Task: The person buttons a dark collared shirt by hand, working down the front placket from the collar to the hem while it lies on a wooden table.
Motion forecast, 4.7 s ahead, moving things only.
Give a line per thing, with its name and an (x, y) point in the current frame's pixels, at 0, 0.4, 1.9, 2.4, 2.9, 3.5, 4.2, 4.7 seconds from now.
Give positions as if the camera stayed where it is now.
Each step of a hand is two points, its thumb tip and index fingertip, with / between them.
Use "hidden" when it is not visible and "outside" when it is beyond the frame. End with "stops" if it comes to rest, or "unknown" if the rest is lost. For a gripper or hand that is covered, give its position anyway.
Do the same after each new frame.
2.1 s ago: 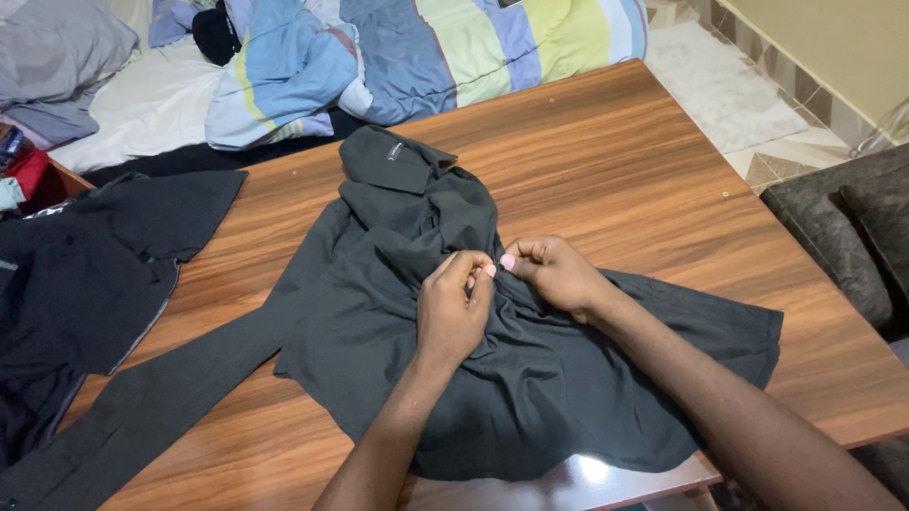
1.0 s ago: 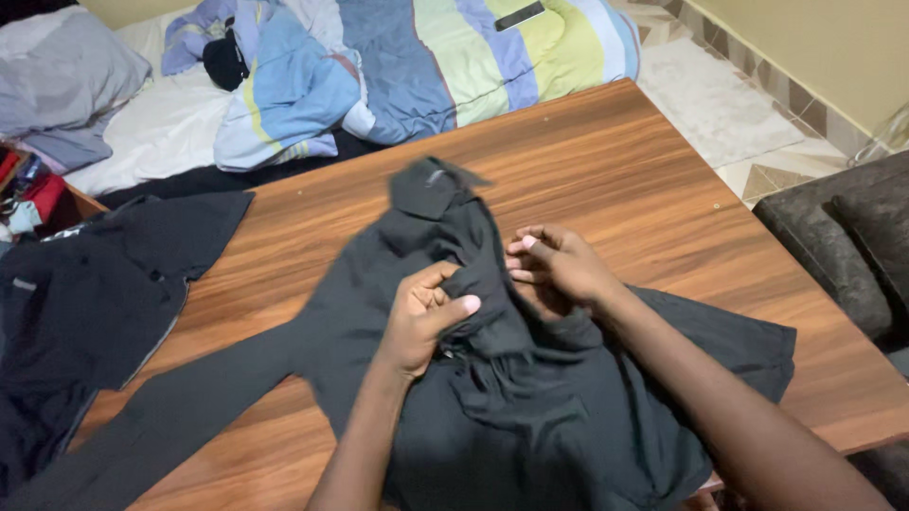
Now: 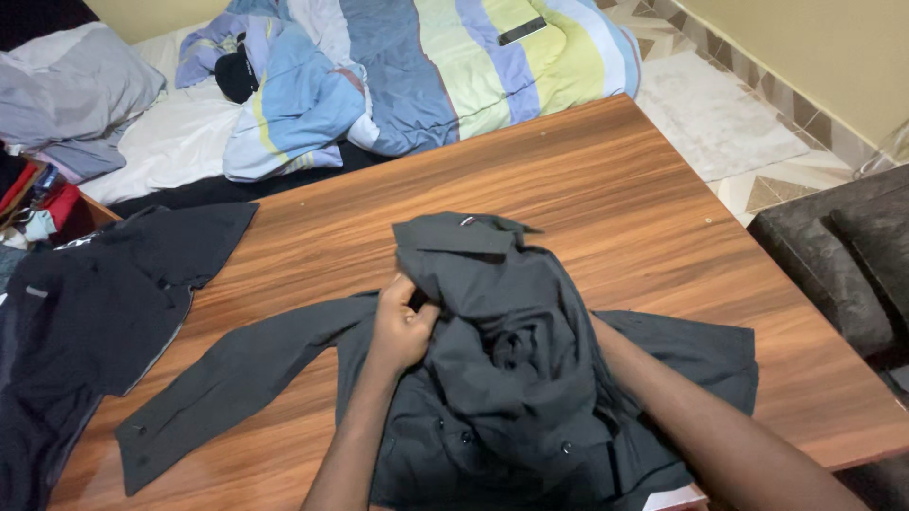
dark grey collared button-up shirt: (504, 376) (507, 383) (534, 330) (531, 317) (512, 331) (494, 348) (469, 361) (459, 341)
left hand: (436, 300)/(444, 274) (438, 304)/(444, 297) (357, 280)/(366, 279) (393, 331)/(381, 309) (450, 328)/(451, 285) (439, 324)/(427, 258) (343, 335)/(341, 287) (306, 294)/(251, 280)
right hand: (497, 322)/(489, 289) (498, 316)/(495, 294) (596, 231)/(599, 211) (630, 197)/(622, 183) (532, 253)/(540, 234) (573, 223)/(596, 217) (597, 287)/(570, 263) (589, 203)/(608, 179)

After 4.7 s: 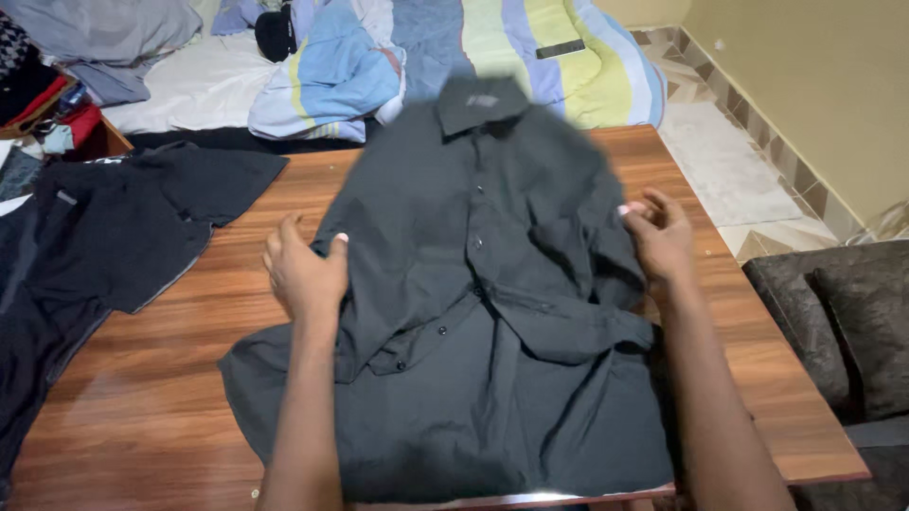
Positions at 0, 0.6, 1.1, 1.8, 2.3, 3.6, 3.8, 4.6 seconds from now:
left hand: (340, 238)/(291, 213) (448, 290)/(446, 254) (473, 285)/(479, 262) (481, 296)/(496, 262) (492, 259)/(476, 251) (476, 252)/(473, 251) (476, 249)/(475, 249) (451, 241)/(455, 233)
right hand: (623, 207)/(643, 189) (683, 228)/(704, 186) (482, 283)/(499, 253) (495, 252)/(502, 265) (494, 248)/(489, 253) (494, 245)/(495, 249) (495, 245)/(494, 250) (525, 241)/(521, 239)

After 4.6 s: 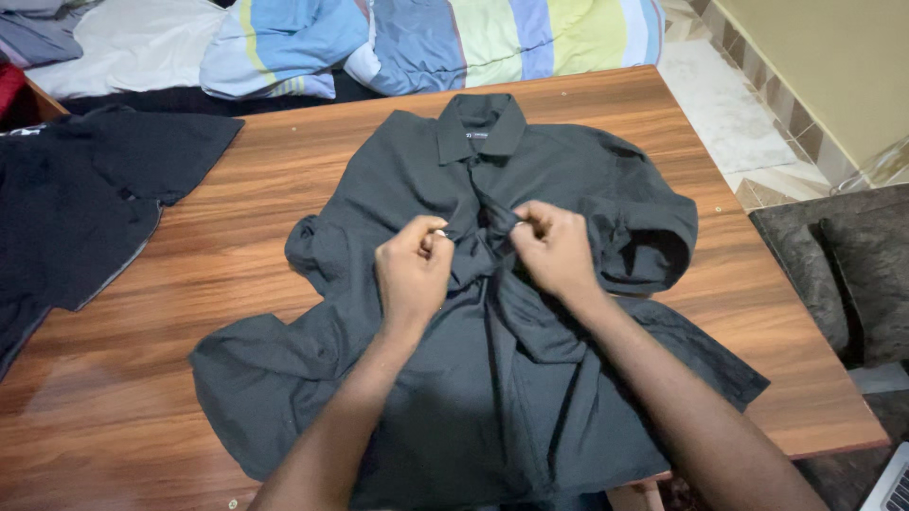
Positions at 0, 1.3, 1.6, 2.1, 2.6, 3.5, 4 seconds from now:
left hand: (440, 234)/(444, 223) (487, 256)/(475, 245) (478, 246)/(469, 248) (478, 251)/(469, 252) (484, 244)/(471, 251) (483, 247)/(476, 247) (476, 248)/(468, 245)
right hand: (522, 226)/(517, 224) (489, 236)/(498, 236) (492, 232)/(497, 229) (488, 237)/(494, 230) (493, 232)/(498, 229) (497, 240)/(493, 242) (509, 237)/(511, 234)

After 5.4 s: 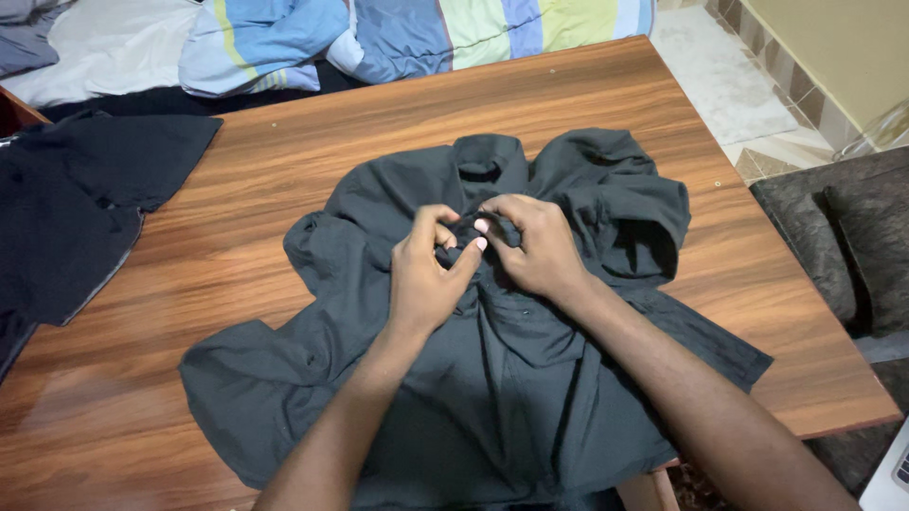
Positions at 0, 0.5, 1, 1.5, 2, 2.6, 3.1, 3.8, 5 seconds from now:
left hand: (477, 243)/(453, 225) (472, 242)/(463, 223) (472, 241)/(464, 233) (466, 237)/(458, 230) (470, 242)/(462, 235) (465, 234)/(459, 225) (462, 237)/(458, 226) (459, 243)/(460, 227) (377, 198)/(350, 166)
right hand: (483, 224)/(486, 212) (488, 224)/(490, 214) (477, 228)/(488, 215) (474, 228)/(479, 212) (477, 242)/(487, 224) (484, 223)/(483, 210) (486, 237)/(480, 220) (481, 234)/(477, 221) (581, 131)/(585, 106)

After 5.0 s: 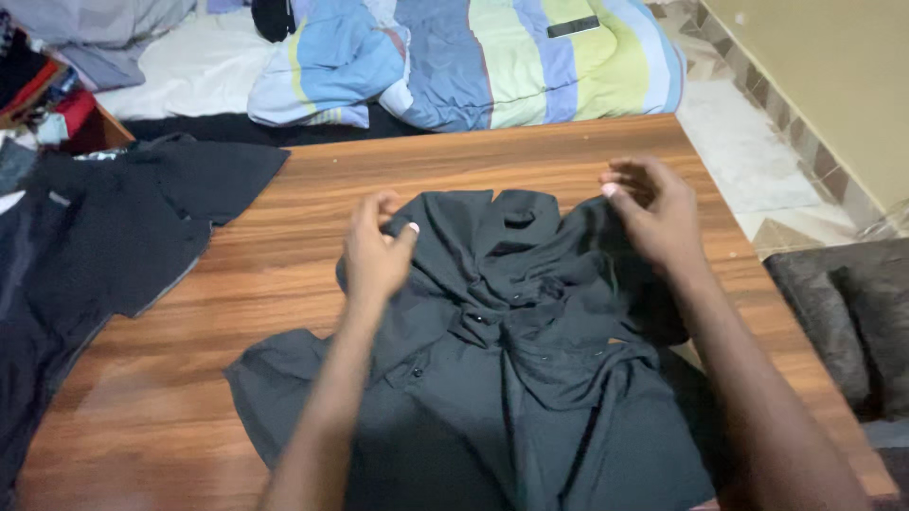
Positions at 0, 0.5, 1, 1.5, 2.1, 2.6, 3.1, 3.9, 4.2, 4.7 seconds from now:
dark grey collared button-up shirt: (504, 348) (511, 292) (517, 386) (507, 389) (443, 373) (477, 294) (467, 365) (481, 303) (479, 310) (475, 354)
left hand: (416, 231)/(395, 200) (341, 228)/(336, 212) (350, 309)/(389, 274) (276, 313)/(278, 288) (82, 231)/(66, 220) (76, 224)/(59, 217) unknown
right hand: (609, 188)/(614, 166) (675, 209)/(681, 190) (662, 343)/(636, 292) (740, 298)/(737, 281) (627, 339)/(621, 329) outside/(907, 159) (845, 145)/(849, 156) (648, 427)/(679, 370) (755, 405)/(752, 389) (832, 447)/(854, 409)

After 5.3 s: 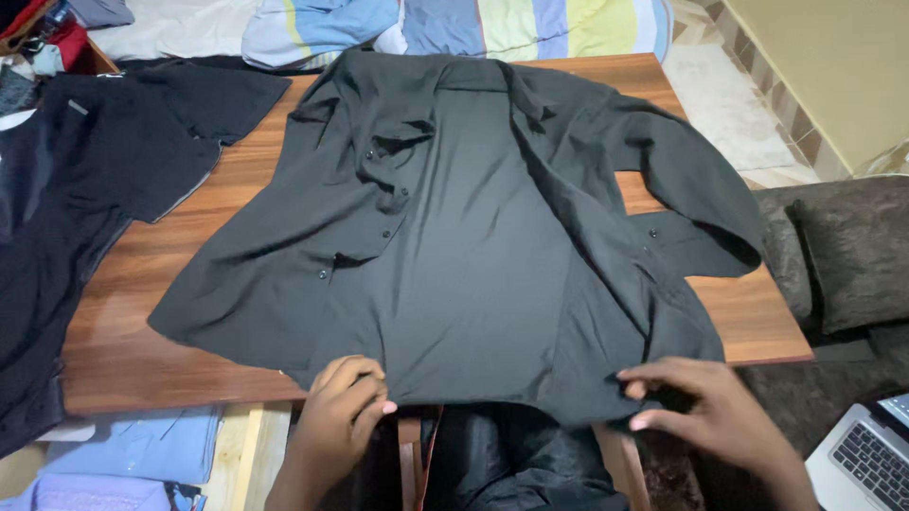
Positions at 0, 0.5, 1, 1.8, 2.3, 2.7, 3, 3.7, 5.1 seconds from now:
dark grey collared button-up shirt: (476, 241) (480, 236) (463, 230) (437, 235) (457, 206) (470, 209) (459, 201) (427, 212) (486, 221)
left hand: (392, 402)/(381, 397) (477, 414)/(466, 397) (495, 387)/(462, 343) (452, 359)/(444, 341) (405, 310)/(390, 293) (384, 303)/(367, 285) (370, 315)/(350, 291) (287, 352)/(264, 328) (366, 270)/(326, 249)
right hand: (634, 409)/(631, 368) (681, 352)/(691, 337) (547, 259)/(552, 226) (521, 112)/(547, 99) (520, 70)/(542, 30) (557, 25)/(567, 28) (510, 33)/(527, 22) (450, 114)/(460, 104) (459, 116)/(473, 84)

